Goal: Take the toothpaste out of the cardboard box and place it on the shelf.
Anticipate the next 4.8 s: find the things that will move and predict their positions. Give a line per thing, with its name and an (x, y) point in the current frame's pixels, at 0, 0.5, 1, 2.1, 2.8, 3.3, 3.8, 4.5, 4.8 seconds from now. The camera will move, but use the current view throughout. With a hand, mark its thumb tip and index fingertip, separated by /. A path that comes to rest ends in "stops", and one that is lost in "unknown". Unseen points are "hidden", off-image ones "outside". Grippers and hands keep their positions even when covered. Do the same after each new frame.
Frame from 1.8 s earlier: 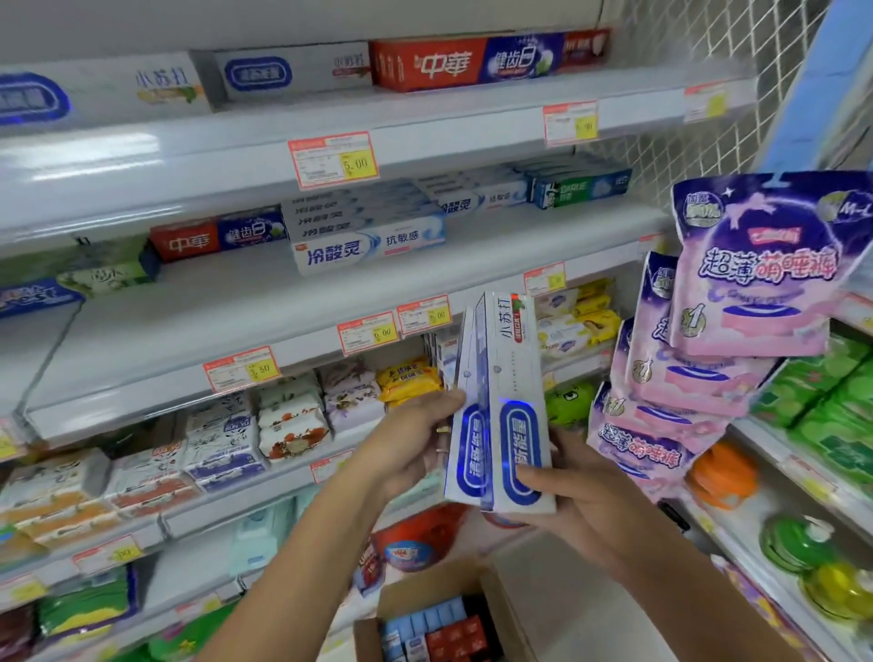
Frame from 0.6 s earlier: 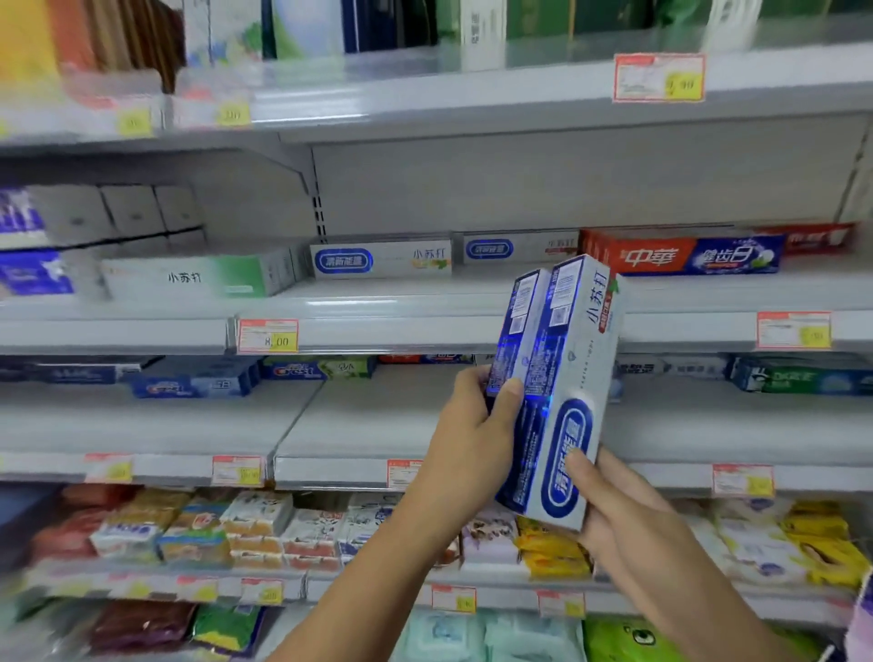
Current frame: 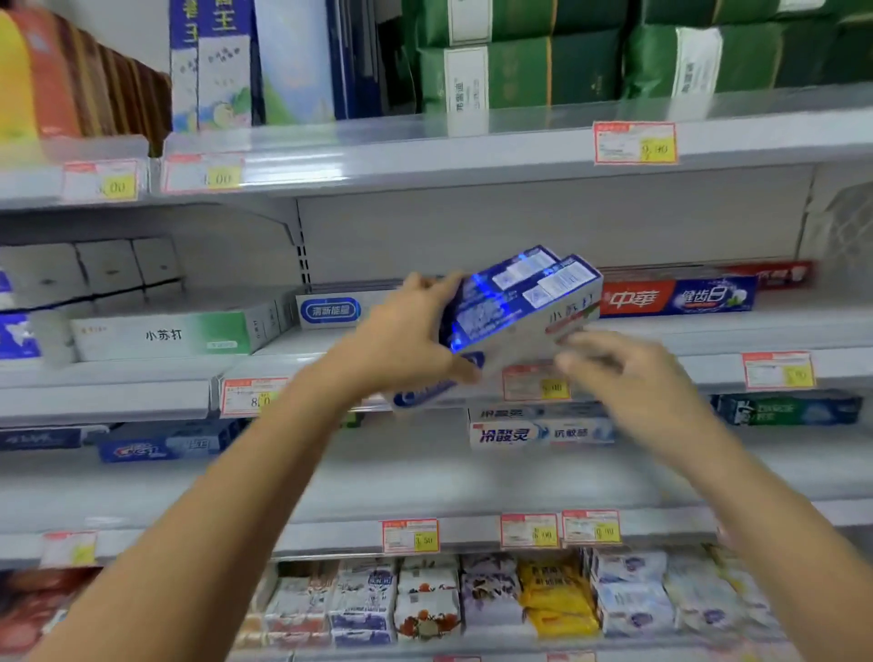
white and blue baking soda toothpaste boxes: (494, 325) (478, 325) (517, 310) (519, 295) (514, 295) (522, 318) hidden hidden hidden
left hand: (488, 375)/(481, 281) (462, 342)/(476, 296) (507, 322)/(511, 302) (516, 302)/(521, 279) (507, 304)/(519, 282) (596, 525)/(563, 550) outside outside outside
right hand: (555, 356)/(544, 338) (517, 327)/(522, 268) (596, 314)/(598, 312) (595, 307)/(601, 326) (599, 306)/(603, 320) (620, 481)/(680, 535) outside outside outside

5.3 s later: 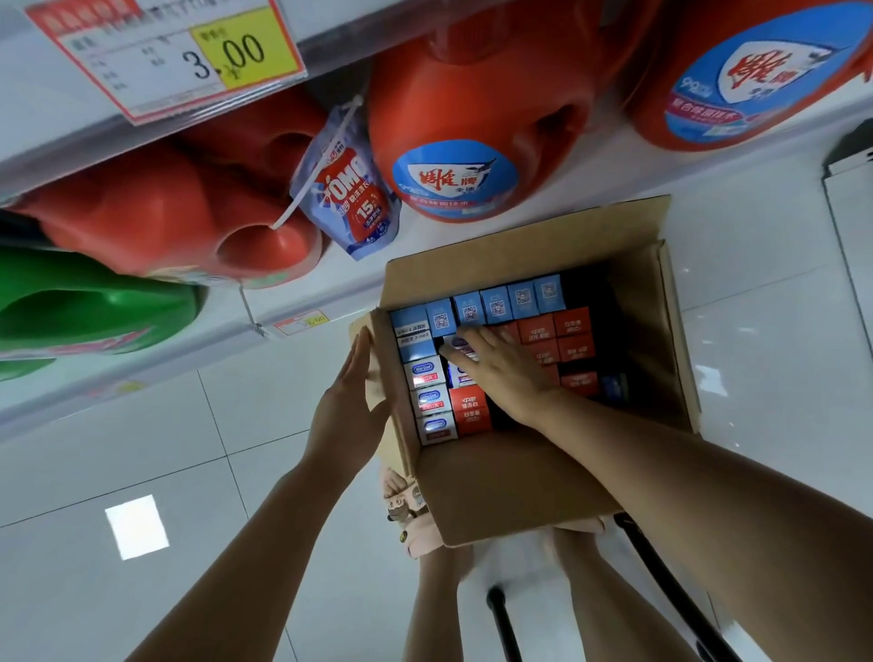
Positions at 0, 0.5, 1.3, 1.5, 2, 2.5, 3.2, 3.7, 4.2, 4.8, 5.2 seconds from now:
white and blue baking soda toothpaste boxes: (460, 360) (460, 361) (464, 360) (465, 364) (540, 455) hidden hidden hidden hidden hidden hidden
left hand: (397, 392)/(364, 320) (392, 390)/(361, 322) (399, 409)/(364, 356) (396, 417)/(384, 375) (497, 360)/(553, 393) unknown
right hand: (508, 396)/(459, 356) (492, 378)/(440, 340) (490, 372)/(448, 345) (493, 376)/(446, 349) (607, 536)/(535, 512) unknown

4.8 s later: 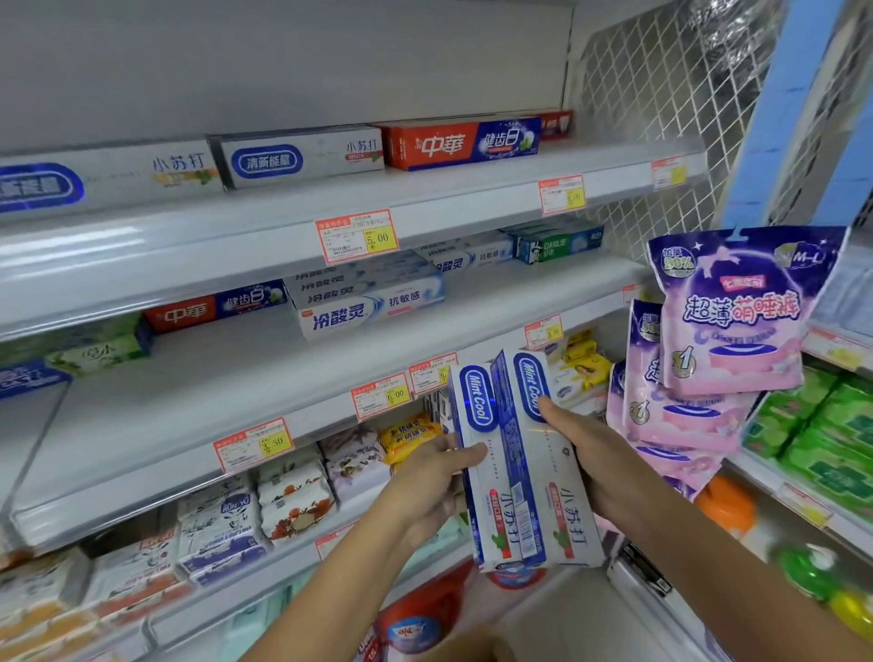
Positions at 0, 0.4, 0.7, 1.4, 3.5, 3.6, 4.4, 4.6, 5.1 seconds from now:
white and blue baking soda toothpaste boxes: (522, 461) (500, 450) (458, 422) (461, 381) (385, 232) (349, 182) (343, 165) (338, 160) (334, 158)
left hand: (487, 451)/(492, 442) (516, 424)/(513, 406) (469, 370)/(486, 395) (446, 407)/(457, 397) (427, 224)/(423, 243) (384, 216)/(378, 213) (335, 172)/(340, 135) (327, 172)/(337, 132) (319, 167)/(339, 133)
right hand: (535, 400)/(512, 412) (501, 391)/(482, 397) (504, 432)/(506, 323) (486, 435)/(456, 398) unknown

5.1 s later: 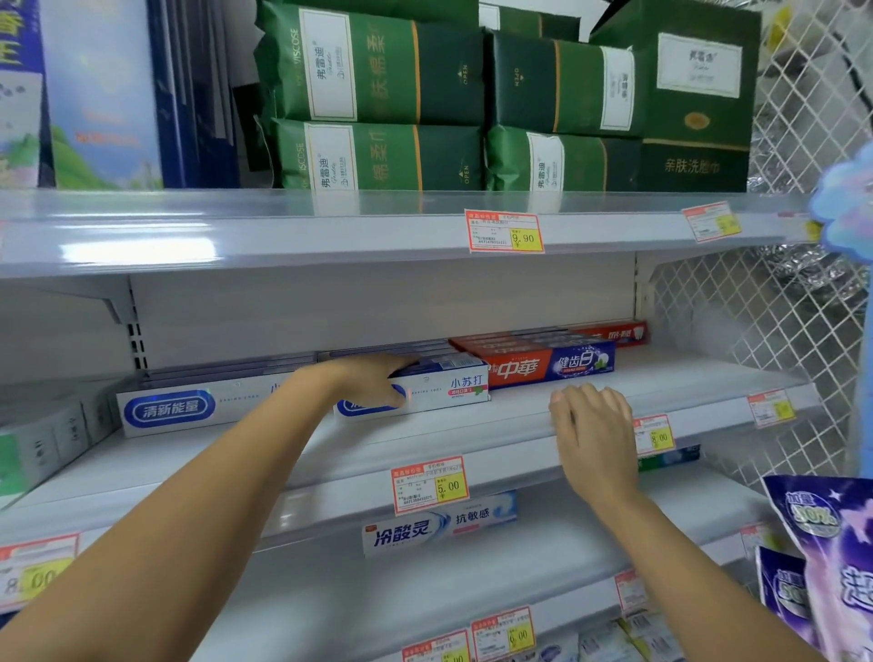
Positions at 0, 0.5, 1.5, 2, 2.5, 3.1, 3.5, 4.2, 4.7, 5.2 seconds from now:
left hand: (402, 397)/(423, 364) (390, 396)/(414, 379) outside outside outside outside outside outside outside outside
right hand: (566, 389)/(565, 423) (562, 391)/(561, 419) outside outside outside outside outside outside outside outside

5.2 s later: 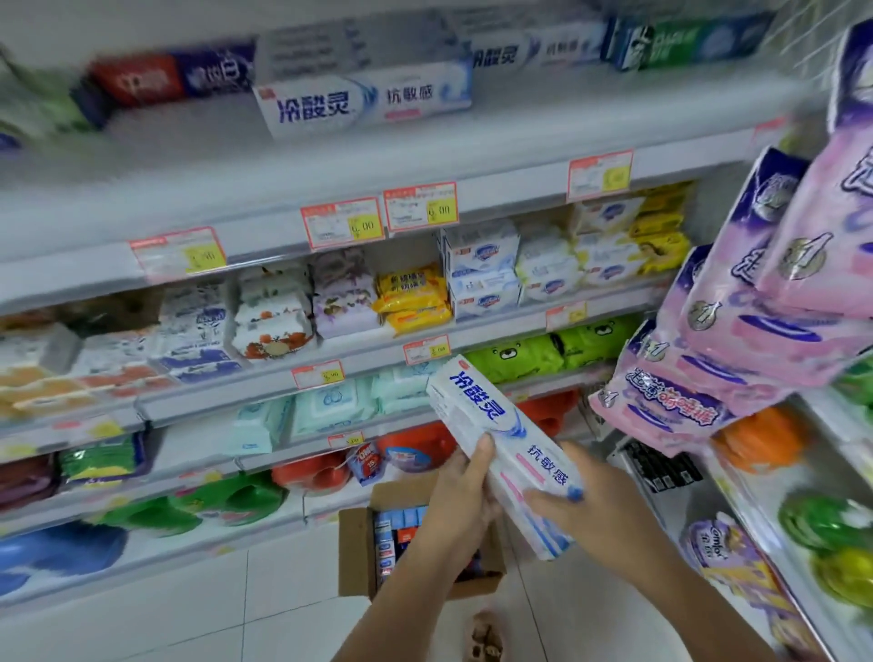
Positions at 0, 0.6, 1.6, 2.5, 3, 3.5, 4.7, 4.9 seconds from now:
white and light blue sensitive toothpaste boxes: (505, 455) (507, 419) (574, 153) (593, 78) (582, 87) (550, 69) stops
left hand: (505, 437)/(506, 438) (484, 440)/(490, 416) (561, 137)/(545, 136) (587, 105)/(520, 120) (526, 97)/(477, 35) (487, 97)/(458, 35) (505, 208)/(489, 248) (456, 355)/(438, 384)
right hand: (527, 494)/(529, 468) (552, 443)/(546, 422) (631, 252)/(662, 186) (642, 106)/(649, 42) (605, 110)/(629, 41) (576, 98)/(603, 32) (566, 151)/(612, 191) (499, 322)/(533, 337)

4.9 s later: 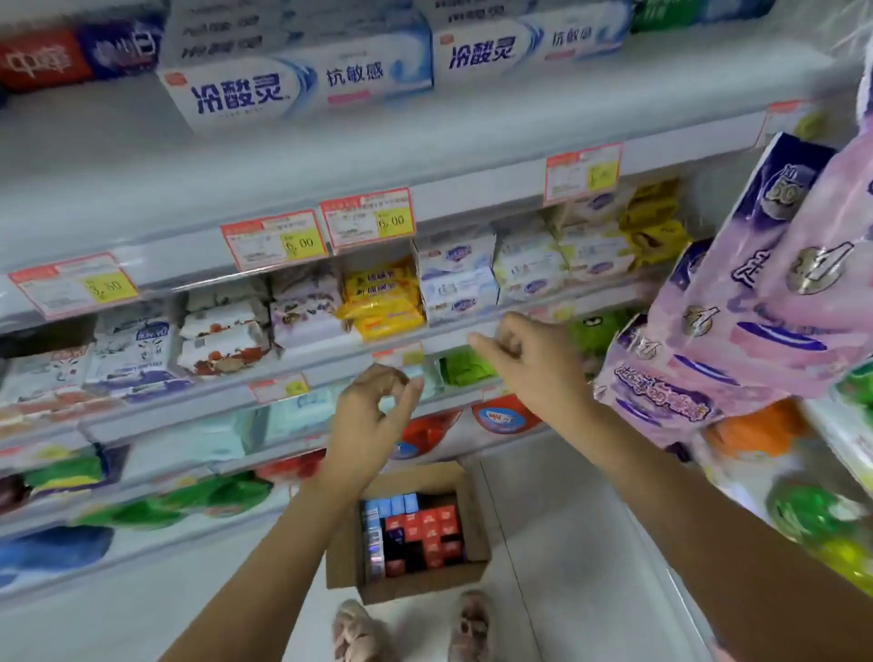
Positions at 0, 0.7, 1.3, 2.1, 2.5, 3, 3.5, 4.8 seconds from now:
white and blue baking soda toothpaste boxes: (374, 546) (374, 546) (368, 545) (384, 546) (383, 542) (382, 544) (370, 542) (316, 545)
left hand: (420, 379)/(402, 411) (348, 558)/(346, 562) (357, 572)/(340, 548) (361, 572)/(351, 550) (360, 571)/(352, 549) (361, 575)/(354, 555) (357, 561)/(362, 560) (259, 526)/(316, 511)
right hand: (471, 337)/(508, 356) (400, 553)/(401, 529) (379, 554)/(360, 546) (390, 558)/(372, 543) (390, 555)/(378, 526) (383, 557)/(372, 532) (372, 561)/(370, 524) (330, 581)/(364, 544)

